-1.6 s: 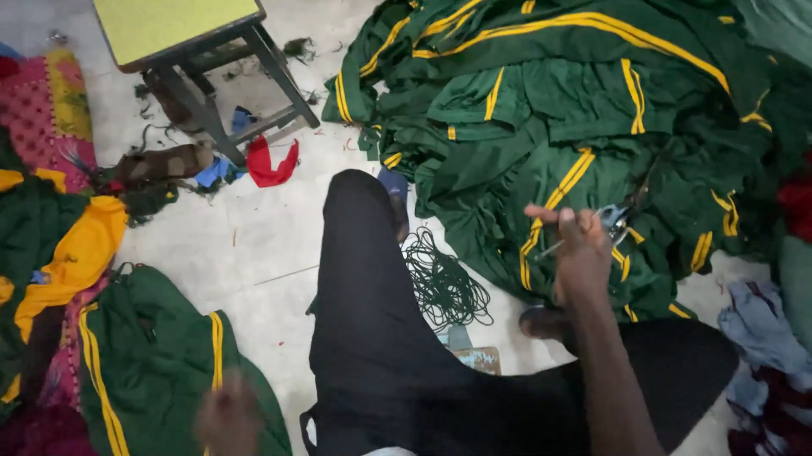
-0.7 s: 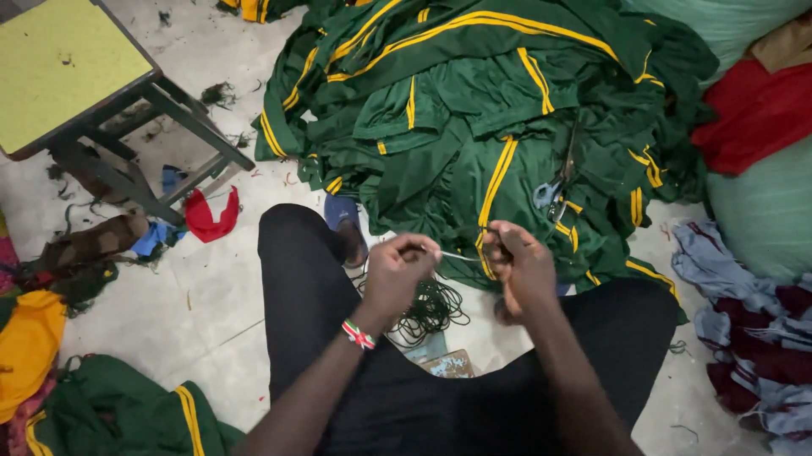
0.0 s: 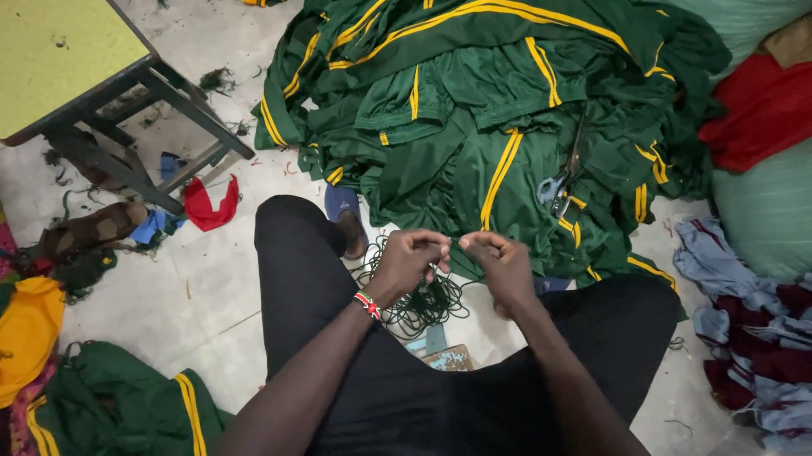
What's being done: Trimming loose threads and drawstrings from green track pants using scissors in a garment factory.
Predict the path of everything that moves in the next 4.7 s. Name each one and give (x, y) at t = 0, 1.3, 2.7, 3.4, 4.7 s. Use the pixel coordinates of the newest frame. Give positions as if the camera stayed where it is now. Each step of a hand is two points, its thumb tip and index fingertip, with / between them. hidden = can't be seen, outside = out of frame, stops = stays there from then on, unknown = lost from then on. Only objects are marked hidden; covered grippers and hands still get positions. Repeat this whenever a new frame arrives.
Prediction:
thin metal threading needle: (439, 260) (440, 277) (437, 283) (441, 266) (447, 253)
right hand: (463, 243)/(465, 240) (456, 250)/(456, 245) (456, 250)/(455, 253) (455, 247)/(451, 253) (452, 251)/(453, 241)

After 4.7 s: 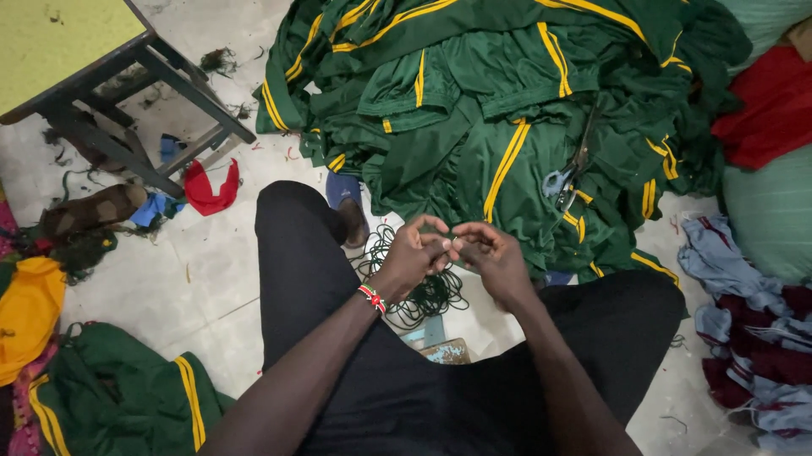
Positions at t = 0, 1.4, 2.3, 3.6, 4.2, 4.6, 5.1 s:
green track pants with yellow stripes: (485, 16) (485, 16) (523, 9) (451, 174) (384, 296) (448, 315) (471, 315)
thin metal threading needle: (449, 247) hidden (546, 170) hidden (505, 236) (487, 202) (548, 196)
dark green drawstring cord: (425, 289) (424, 280) (460, 242) (418, 304) (453, 330) hidden hidden
left hand: (447, 243)/(445, 230) (431, 246)/(437, 246) (459, 21)/(449, 18) (415, 171)/(423, 163) (383, 182)/(415, 152) (447, 275)/(457, 254) (398, 259)/(436, 235)
right hand: (454, 245)/(456, 234) (554, 204)/(554, 204) (578, 176)/(561, 202) (474, 283)/(470, 295) (477, 264)/(502, 268) (478, 252)/(506, 249) (548, 232)/(594, 248)

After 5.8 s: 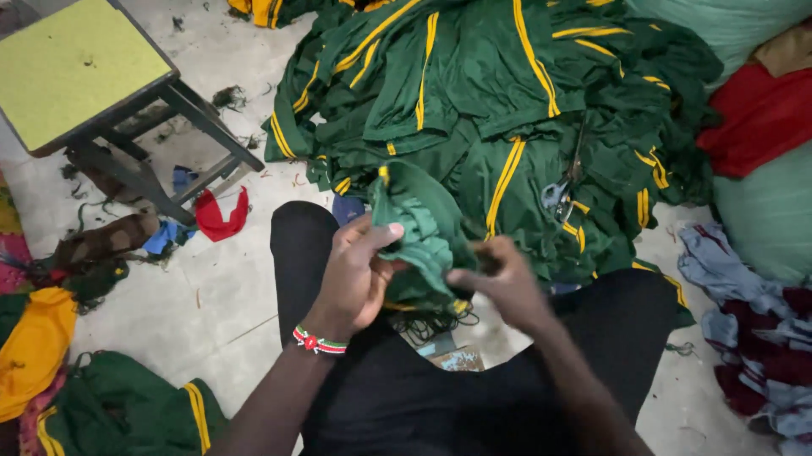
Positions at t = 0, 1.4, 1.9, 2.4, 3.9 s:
green track pants with yellow stripes: (425, 241) (446, 314) (455, 321) (448, 325) (450, 327)
thin metal threading needle: hidden (520, 265) (510, 267) (490, 280) hidden
left hand: (400, 225)/(408, 210) (438, 307)/(478, 248) (444, 317)/(481, 261) (427, 310)/(492, 266) (441, 303)/(486, 270)
right hand: (446, 281)/(469, 253) (571, 255)/(567, 292) (551, 250)/(559, 292) (528, 265)/(544, 295) (475, 290)/(475, 246)

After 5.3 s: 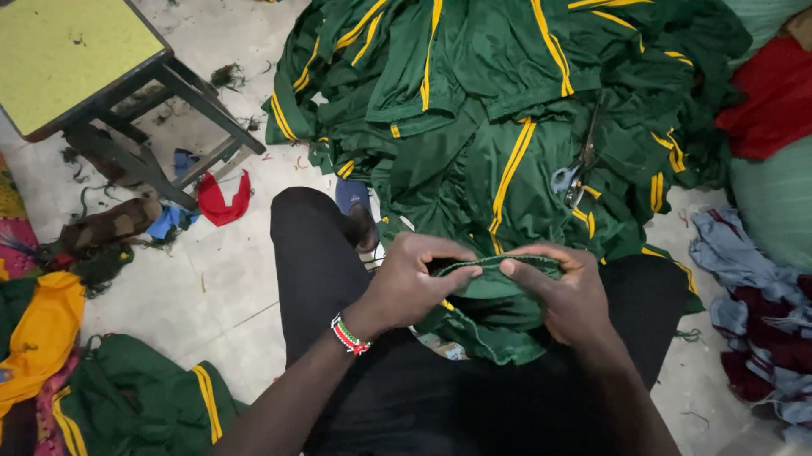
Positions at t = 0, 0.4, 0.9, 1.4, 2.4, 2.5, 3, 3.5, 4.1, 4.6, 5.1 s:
green track pants with yellow stripes: (492, 304) (477, 304) (493, 292) (470, 300) (480, 290) (483, 294) (484, 304) (476, 297) (488, 303) (504, 297) (487, 292)
left hand: (473, 274)/(476, 261) (477, 266)/(476, 260) (462, 281)/(467, 261) (484, 274)/(478, 286) (478, 258)/(478, 257) (483, 263)/(489, 259) (488, 298)/(490, 289) (425, 285)/(456, 273) (476, 288)/(480, 281) (484, 288)/(483, 278) (490, 274)/(485, 292)
right hand: (503, 274)/(511, 262) (470, 268)/(483, 246) (532, 261)/(531, 263) (499, 255)/(482, 277) (479, 273)/(486, 252) (501, 277)/(504, 269) (502, 283)/(500, 285) (514, 279)/(513, 273) (513, 277)/(508, 264) (528, 275)/(531, 274) (505, 246)/(496, 273)

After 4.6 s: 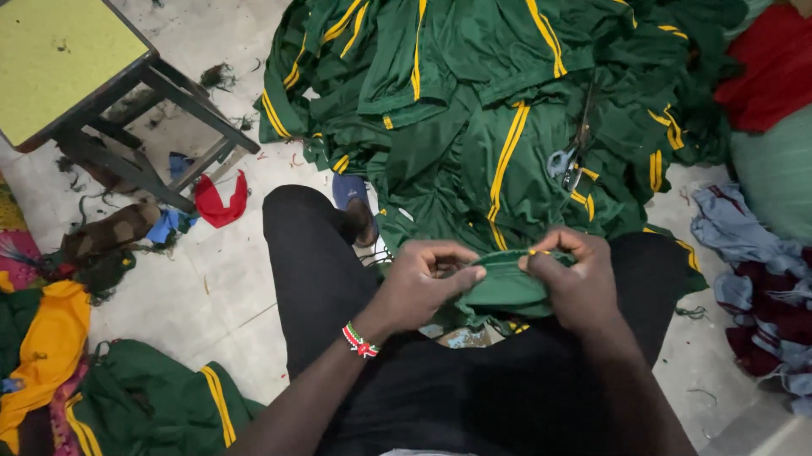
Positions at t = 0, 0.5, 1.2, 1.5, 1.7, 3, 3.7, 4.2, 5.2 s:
green track pants with yellow stripes: (501, 286) (484, 282) (491, 266) (517, 248) (513, 242) (482, 270) (494, 288) (492, 291) (516, 274)
left hand: (480, 278)/(479, 268) (486, 263)/(482, 282) (452, 233)/(454, 258) (446, 253)/(443, 287) (470, 223)/(464, 244) (418, 250)/(440, 240) (453, 276)/(472, 250) (486, 261)/(483, 275) (492, 288)/(461, 329)
right hand: (525, 263)/(528, 262) (501, 235)/(493, 262) (538, 273)/(566, 270) (615, 196)/(612, 190) (562, 265)/(573, 134) (532, 248)/(533, 239) (513, 269)/(522, 249) (499, 249)/(512, 264) (574, 214)/(581, 202)

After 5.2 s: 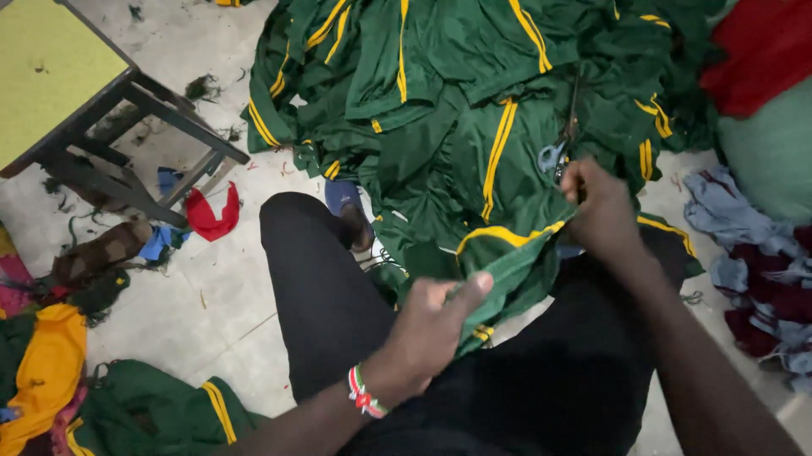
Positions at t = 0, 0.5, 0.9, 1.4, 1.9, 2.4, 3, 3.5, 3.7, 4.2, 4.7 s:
green track pants with yellow stripes: (507, 269) (501, 265) (478, 290) (496, 284) (492, 294) (496, 292) (497, 278) (479, 288) (495, 286) (483, 256) (516, 237)
left hand: (482, 284)/(455, 328) (483, 274)/(475, 295) (463, 262)/(472, 265) (455, 263)/(476, 255) (472, 272)/(465, 267) (474, 277)/(470, 278) (459, 283)/(478, 262) (491, 280)/(501, 259) (491, 260)/(491, 277) (457, 250)/(465, 273) (456, 305)/(445, 360)
right hand: (562, 205)/(568, 193) (493, 281)/(508, 258) (476, 258)/(478, 232) (528, 230)/(533, 229) (493, 270)/(485, 228) (515, 256)/(509, 251) (515, 243)/(519, 239) (477, 239)/(482, 249) (576, 181)/(488, 240) (556, 232)/(548, 236) (615, 140)/(622, 141)

